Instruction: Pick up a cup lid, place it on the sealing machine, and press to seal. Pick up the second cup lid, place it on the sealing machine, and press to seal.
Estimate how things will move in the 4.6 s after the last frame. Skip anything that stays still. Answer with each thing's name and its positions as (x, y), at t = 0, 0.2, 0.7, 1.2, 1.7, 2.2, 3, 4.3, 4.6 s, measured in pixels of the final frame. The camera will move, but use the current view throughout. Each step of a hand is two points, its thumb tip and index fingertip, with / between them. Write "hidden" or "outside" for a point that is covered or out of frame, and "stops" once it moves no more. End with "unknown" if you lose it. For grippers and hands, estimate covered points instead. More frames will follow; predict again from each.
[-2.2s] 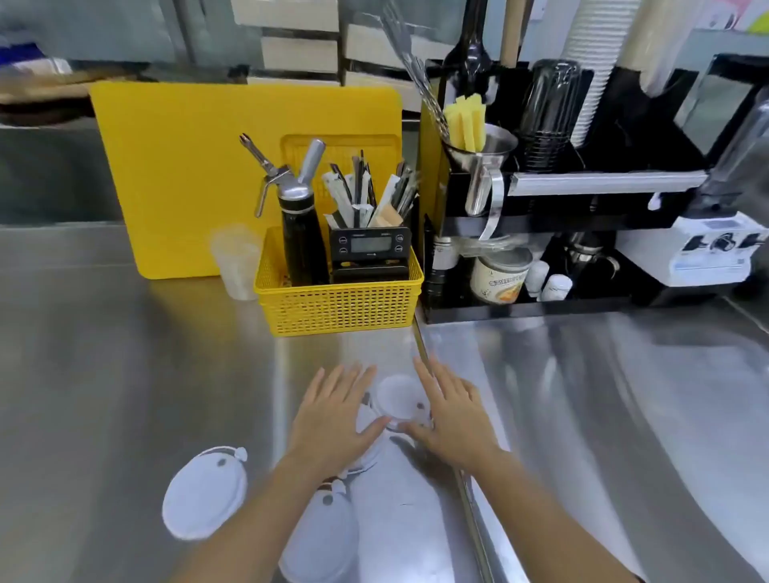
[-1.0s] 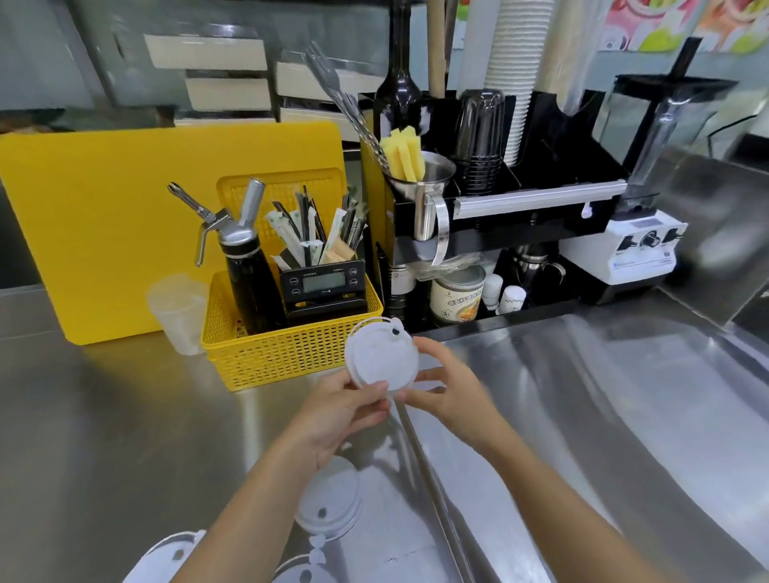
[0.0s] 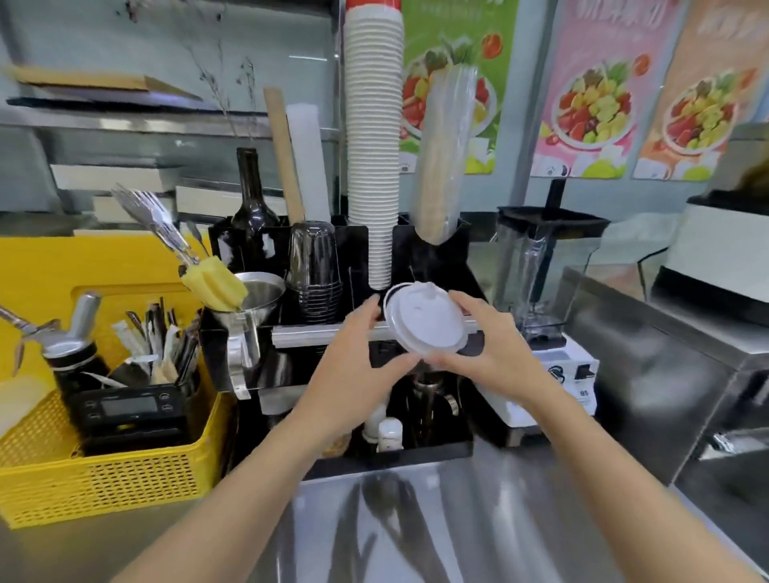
white plastic cup lid: (425, 319) (456, 284) (455, 280) (450, 292) (451, 311) stops
white plastic cup lid: outside outside outside outside outside outside outside (119, 549) (254, 442)
left hand: (421, 348)/(387, 286) (453, 306)/(423, 256) (442, 294)/(438, 271) (437, 297)/(434, 282) (444, 305)/(434, 287) (343, 347)/(323, 295) outside (96, 576)/(124, 486) (277, 504)/(252, 410)
right hand: (422, 355)/(436, 294) (455, 315)/(467, 267) (456, 300)/(459, 270) (451, 310)/(453, 289) (455, 302)/(454, 276) (373, 357)/(395, 277) outside outside/(158, 479) (231, 480)/(266, 402)

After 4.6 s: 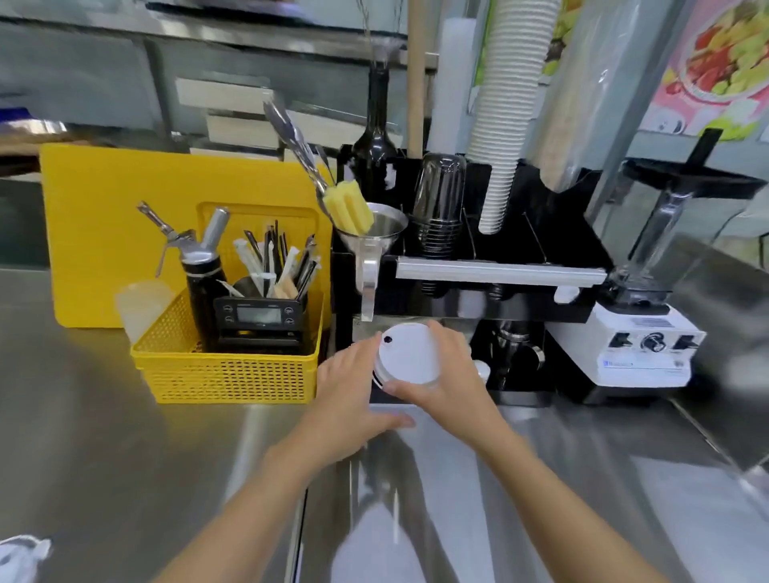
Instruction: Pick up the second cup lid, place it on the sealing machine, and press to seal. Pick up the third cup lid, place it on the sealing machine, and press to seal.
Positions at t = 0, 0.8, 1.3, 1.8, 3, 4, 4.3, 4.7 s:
white plastic cup lid: (407, 355) (618, 217) (580, 243) (579, 261) stops
white plastic cup lid: outside outside outside outside outside (155, 538) (339, 380) (560, 267)
left hand: (422, 410)/(394, 327) (599, 245)/(574, 207) (568, 256)/(550, 227) (568, 252)/(557, 215) (132, 542)/(119, 475) (187, 582)/(164, 483) (354, 429)/(329, 338) (542, 294)/(536, 251)
right hand: (383, 384)/(409, 322) (598, 244)/(612, 203) (563, 260)/(571, 210) (565, 254)/(570, 211) outside/(162, 473) (168, 575)/(187, 463) (338, 419)/(353, 330) (552, 301)/(569, 233)

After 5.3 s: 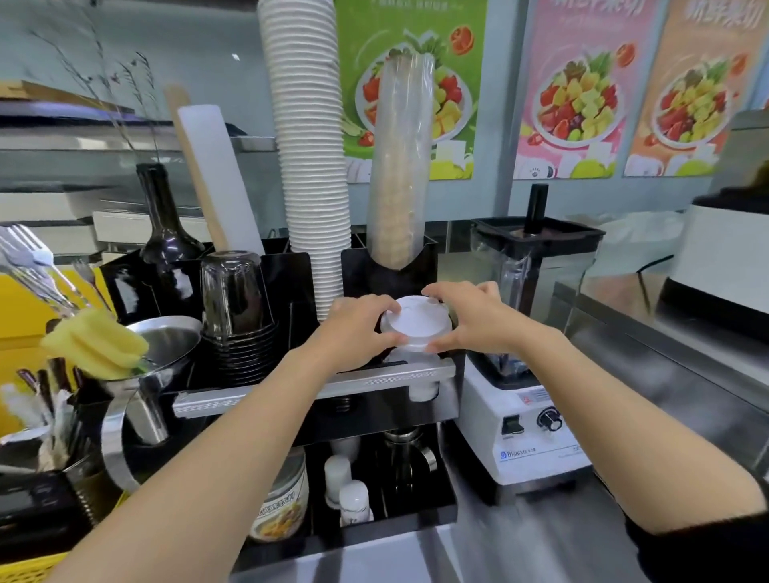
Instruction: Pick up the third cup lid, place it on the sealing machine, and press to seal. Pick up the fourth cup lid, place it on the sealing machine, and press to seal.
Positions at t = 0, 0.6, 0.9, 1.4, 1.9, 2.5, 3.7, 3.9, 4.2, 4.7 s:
white plastic cup lid: (417, 321) (412, 353) (412, 353) (412, 353) (412, 353) (412, 353) (412, 353) (412, 353) (412, 353) hidden
white plastic cup lid: outside outside outside outside outside outside (386, 320) (420, 302) (412, 320) (416, 349)
left hand: (408, 333)/(399, 307) (408, 345)/(400, 320) (365, 376)/(358, 316) outside unknown
right hand: (421, 343)/(419, 288) (422, 347)/(419, 307) (380, 376)/(388, 289) outside outside outside (394, 358)/(410, 286) (425, 327)/(440, 275) (418, 339)/(423, 285) (425, 347)/(425, 314)

